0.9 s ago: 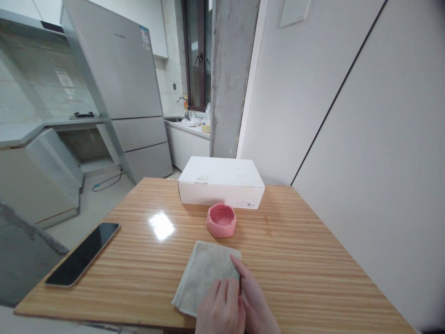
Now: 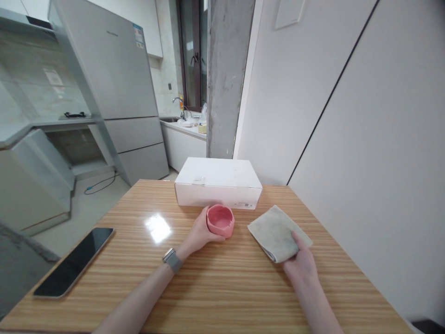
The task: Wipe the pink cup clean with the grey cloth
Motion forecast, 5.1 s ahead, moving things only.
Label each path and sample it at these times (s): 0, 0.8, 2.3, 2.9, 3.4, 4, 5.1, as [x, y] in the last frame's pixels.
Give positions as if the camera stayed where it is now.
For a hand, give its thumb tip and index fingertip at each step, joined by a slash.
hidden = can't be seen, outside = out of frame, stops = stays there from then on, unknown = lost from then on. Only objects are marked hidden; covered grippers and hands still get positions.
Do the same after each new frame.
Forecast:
pink cup: [220, 222] [221, 222] [218, 217] [217, 228] [216, 216] [212, 235] [214, 235]
grey cloth: [278, 233] [228, 208] [231, 218] [229, 224] [229, 217] [225, 231] [228, 229]
left hand: [224, 240]/[215, 207] [231, 238]/[218, 205] [228, 230]/[215, 201] [214, 211]/[223, 213] unknown
right hand: [289, 233]/[288, 230] [233, 218]/[228, 205] [225, 230]/[223, 237] [227, 240]/[231, 247] [221, 232]/[220, 238] [223, 250]/[226, 256] [228, 249]/[228, 255]

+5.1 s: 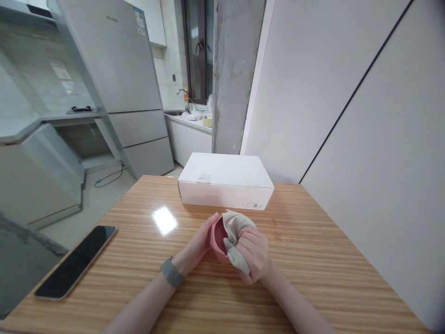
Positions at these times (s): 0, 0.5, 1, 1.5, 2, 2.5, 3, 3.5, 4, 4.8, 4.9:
pink cup: [220, 239] [219, 243] [222, 235] [219, 239] [220, 226] [218, 243] [222, 222] [221, 241] [222, 221] [224, 235] [222, 231]
grey cloth: [237, 237] [234, 238] [236, 230] [234, 240] [235, 226] [234, 241] [237, 224] [236, 235] [237, 223] [239, 229] [238, 228]
left hand: [218, 213]/[230, 220] [221, 217]/[230, 220] [220, 216]/[226, 221] [219, 215]/[230, 220] [218, 218]/[219, 225] [221, 219]/[227, 227] [219, 222]/[221, 228] [221, 224]/[227, 226] [221, 225]/[225, 215] [222, 224]/[230, 222] [222, 223]/[228, 221]
right hand: [236, 259]/[236, 264] [236, 258]/[235, 264] [232, 247]/[233, 254] [230, 262]/[232, 265] [230, 244]/[229, 250] [233, 266]/[230, 266] [231, 245]/[229, 246] [237, 255]/[237, 262] [228, 241]/[227, 243] [236, 246]/[239, 255] [233, 244]/[235, 252]

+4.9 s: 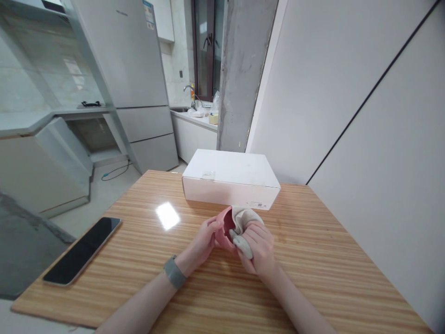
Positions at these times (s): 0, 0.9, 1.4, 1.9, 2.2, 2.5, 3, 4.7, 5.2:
pink cup: [227, 229] [225, 249] [226, 226] [225, 248] [224, 253] [224, 238] [225, 239] [222, 247] [227, 224]
grey cloth: [243, 226] [241, 241] [242, 227] [241, 239] [240, 241] [240, 232] [242, 236] [239, 236] [243, 224]
left hand: [226, 221]/[233, 220] [225, 229]/[228, 234] [226, 225]/[225, 225] [225, 221]/[234, 228] [224, 227]/[229, 235] [223, 222]/[228, 230] [224, 220]/[235, 224] [224, 223]/[231, 227] [226, 221]/[227, 224]
right hand: [237, 243]/[239, 251] [239, 267]/[243, 270] [234, 246]/[235, 253] [243, 263]/[245, 271] [242, 266]/[246, 273] [238, 254]/[240, 263] [239, 259]/[243, 267] [239, 259]/[242, 267] [235, 241]/[236, 249]

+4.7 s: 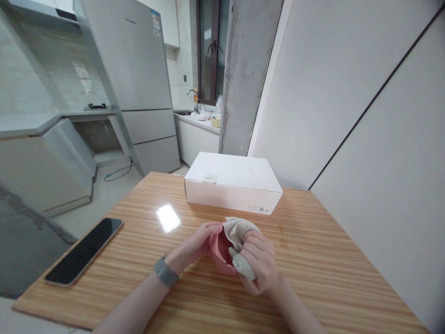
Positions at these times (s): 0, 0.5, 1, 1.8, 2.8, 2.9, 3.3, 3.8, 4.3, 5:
pink cup: [222, 251] [228, 229] [228, 243] [227, 225] [225, 256] [225, 253] [224, 249] [227, 239] [226, 257] [230, 234]
grey cloth: [240, 241] [244, 229] [243, 237] [244, 229] [242, 250] [243, 246] [241, 242] [245, 238] [243, 252] [246, 234]
left hand: [225, 227]/[232, 232] [227, 225]/[228, 228] [225, 220]/[237, 224] [228, 229]/[230, 227] [226, 234]/[232, 231] [226, 233]/[231, 231] [226, 229]/[232, 227] [229, 238]/[235, 219] [221, 244]/[231, 227] [230, 236]/[230, 214]
right hand: [240, 264]/[242, 273] [236, 246]/[236, 254] [242, 258]/[246, 267] [237, 248]/[235, 253] [242, 277]/[246, 283] [242, 274]/[245, 280] [240, 268]/[243, 275] [237, 260]/[238, 268] [242, 280]/[247, 288] [237, 255]/[238, 262]

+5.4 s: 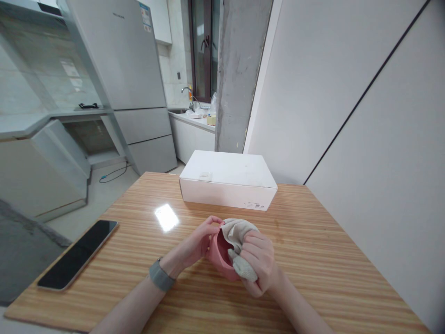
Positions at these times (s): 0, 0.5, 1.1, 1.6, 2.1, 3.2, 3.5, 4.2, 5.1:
pink cup: [222, 252] [222, 247] [221, 241] [218, 262] [219, 250] [230, 233] [222, 219] [225, 221] [224, 217]
grey cloth: [239, 241] [239, 237] [240, 236] [236, 254] [235, 241] [257, 226] [253, 211] [252, 216] [250, 217]
left hand: [221, 229]/[223, 224] [222, 233]/[224, 218] [221, 227]/[227, 218] [217, 257]/[231, 227] [222, 248]/[229, 222] [232, 250]/[225, 210] [217, 228]/[216, 202] [229, 232]/[213, 209] [211, 217]/[208, 204]
right hand: [240, 267]/[247, 277] [241, 259]/[244, 268] [235, 258]/[239, 267] [237, 291]/[239, 285] [233, 265]/[235, 269] [263, 218]/[256, 224] [263, 206]/[252, 202] [252, 214]/[238, 209] [250, 213]/[241, 208]

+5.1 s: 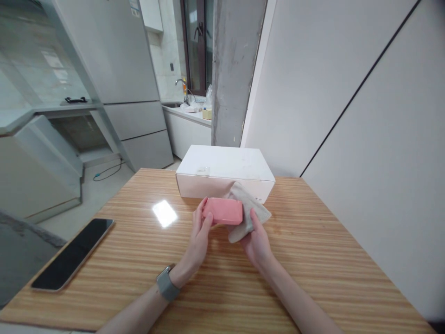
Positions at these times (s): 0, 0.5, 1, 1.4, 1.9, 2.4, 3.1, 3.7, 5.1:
left hand: [210, 212]/[206, 199] [222, 220]/[211, 202] [219, 216]/[203, 201] [212, 213]/[207, 200] [217, 221]/[209, 201] [221, 221]/[204, 200] [217, 216]/[214, 199] [212, 214]/[212, 199] [213, 217]/[212, 199]
right hand: [249, 206]/[240, 202] [252, 207]/[239, 203] [245, 214]/[234, 209] [249, 209]/[237, 204] [249, 210]/[237, 203] [244, 215]/[235, 209] [250, 207]/[237, 204] [249, 210]/[236, 206] [252, 209]/[240, 204]

